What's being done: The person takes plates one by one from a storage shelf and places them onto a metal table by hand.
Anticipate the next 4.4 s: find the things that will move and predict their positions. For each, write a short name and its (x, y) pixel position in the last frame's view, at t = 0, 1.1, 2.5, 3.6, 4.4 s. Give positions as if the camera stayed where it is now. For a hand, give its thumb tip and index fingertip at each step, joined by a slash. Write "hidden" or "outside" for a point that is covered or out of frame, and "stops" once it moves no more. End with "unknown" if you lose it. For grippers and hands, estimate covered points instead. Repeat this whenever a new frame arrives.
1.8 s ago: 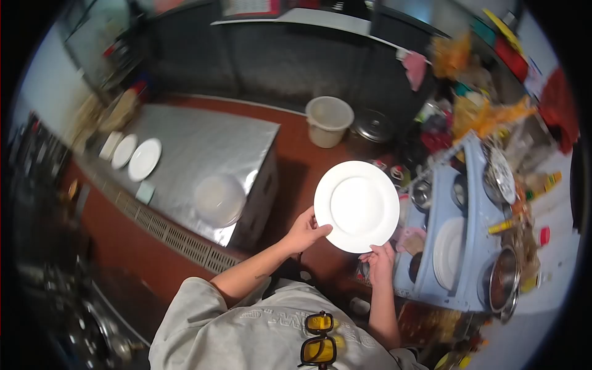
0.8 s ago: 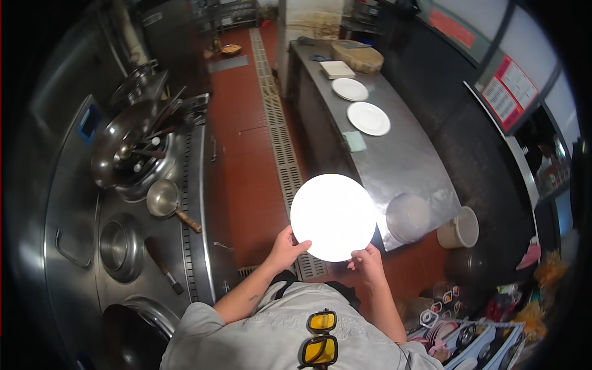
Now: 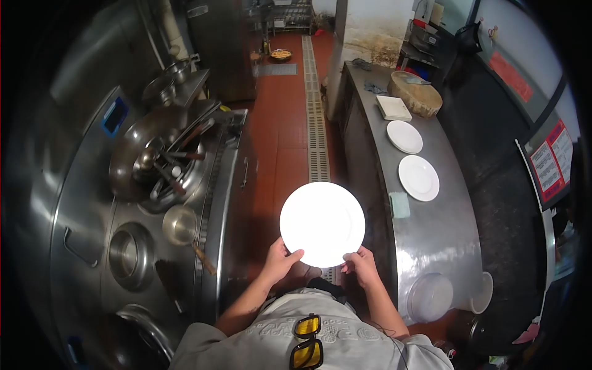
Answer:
white round rimmed plate: (323, 225) (414, 190) (418, 181) stops
left hand: (302, 252)/(299, 238) (402, 180)/(403, 179) (403, 167)/(399, 167) (400, 168)/(396, 167) (401, 184)/(398, 181)
right hand: (346, 256)/(344, 253) (417, 208)/(415, 209) (421, 193)/(422, 204) (418, 191)/(418, 201) (403, 239)/(399, 239)

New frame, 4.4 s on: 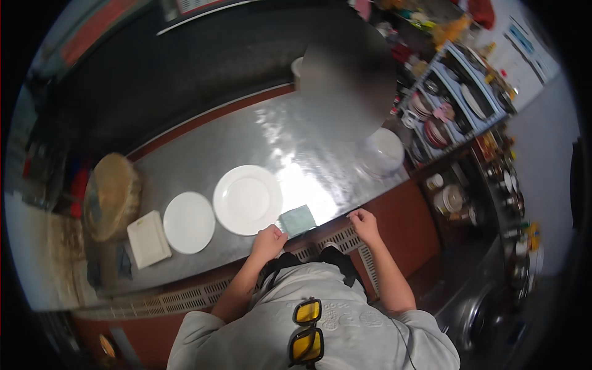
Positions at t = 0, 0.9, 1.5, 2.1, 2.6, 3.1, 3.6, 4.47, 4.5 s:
left hand: (285, 235)/(278, 237) (423, 241)/(418, 242) (450, 222)/(449, 222) (472, 170)/(470, 170) (468, 146)/(467, 144) (476, 127)/(474, 125) (474, 106)/(473, 103) (472, 92)/(468, 83) (472, 92)/(468, 83)
right hand: (352, 215)/(350, 217) (437, 248)/(434, 247) (460, 236)/(458, 235) (481, 184)/(478, 183) (483, 153)/(479, 151) (491, 128)/(487, 125) (487, 112)/(484, 113) stops

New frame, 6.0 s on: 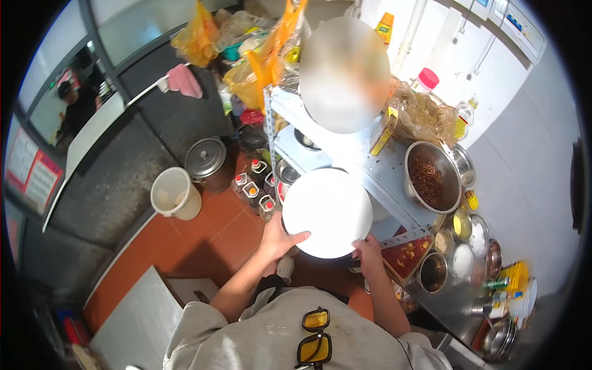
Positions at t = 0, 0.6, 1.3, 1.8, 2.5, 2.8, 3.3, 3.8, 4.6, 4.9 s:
white round rimmed plate: (327, 213) (282, 294) outside outside outside outside outside outside outside outside
left hand: (309, 234)/(290, 215) (285, 328)/(258, 326) outside outside outside outside outside outside outside outside
right hand: (355, 242)/(353, 235) (322, 299)/(316, 293) outside outside outside outside outside outside outside outside

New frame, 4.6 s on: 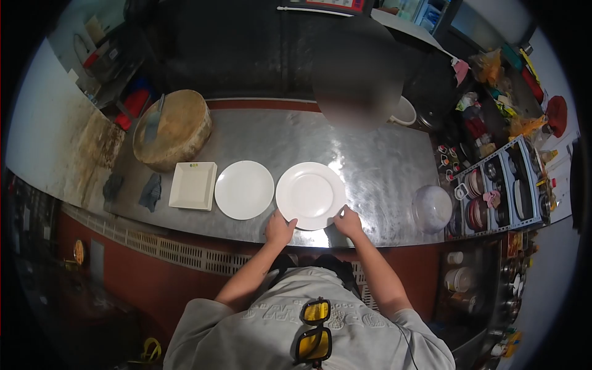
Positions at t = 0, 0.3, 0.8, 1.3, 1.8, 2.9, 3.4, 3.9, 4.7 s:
left hand: (295, 222)/(282, 213) (294, 222)/(282, 214) (322, 241)/(316, 241) (367, 267)/(361, 266) (416, 285)/(407, 285) (462, 298)/(459, 295) (489, 263)/(487, 261) (491, 245)/(489, 244) (512, 218)/(511, 217)
right hand: (335, 217)/(342, 212) (339, 220)/(345, 211) (369, 254)/(370, 247) (394, 287)/(394, 280) (426, 304)/(426, 300) (456, 320)/(458, 316) (487, 282)/(488, 279) (497, 261)/(498, 258) (514, 228)/(514, 224)

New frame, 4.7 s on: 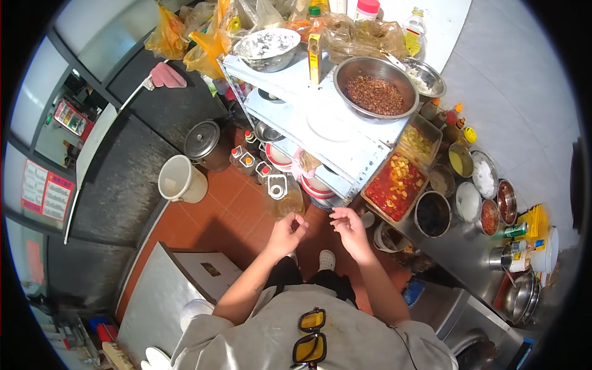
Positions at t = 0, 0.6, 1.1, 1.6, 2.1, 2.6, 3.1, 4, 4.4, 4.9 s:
large white plate with logo: (333, 122) (333, 122) (325, 134) (316, 131) (276, 141) (251, 198) (221, 282) outside outside outside
left hand: (306, 225)/(303, 226) (297, 140)/(290, 135) (305, 124)/(290, 115) (288, 130)/(281, 125) (252, 161)/(243, 158) (246, 231)/(234, 235) (239, 314)/(233, 318) outside outside outside
right hand: (337, 222)/(335, 211) (337, 160)/(343, 153) (342, 156)/(340, 152) (326, 159)/(325, 159) (293, 172)/(293, 172) (288, 219)/(287, 218) (259, 285)/(254, 280) outside outside outside

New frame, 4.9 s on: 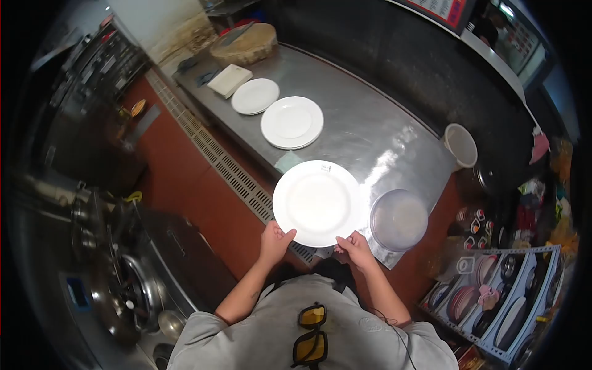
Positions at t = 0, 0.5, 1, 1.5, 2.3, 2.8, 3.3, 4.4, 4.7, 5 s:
large white plate with logo: (317, 203) (352, 178) (353, 163) (346, 150) stops
left hand: (294, 230)/(287, 225) (319, 196)/(309, 191) (321, 182)/(316, 173) (291, 171)/(293, 158) (289, 173)/(292, 156) (291, 173)/(292, 159) (300, 171)/(303, 159) (299, 169)/(304, 165) stops
right hand: (338, 238)/(340, 240) (353, 214)/(354, 219) (351, 205)/(354, 213) (309, 182)/(312, 179) (297, 157)/(298, 162) (213, 59)/(202, 78) (137, 87)/(159, 98) (246, 87)/(259, 92) (267, 91)/(282, 110) (255, 96)/(272, 122)

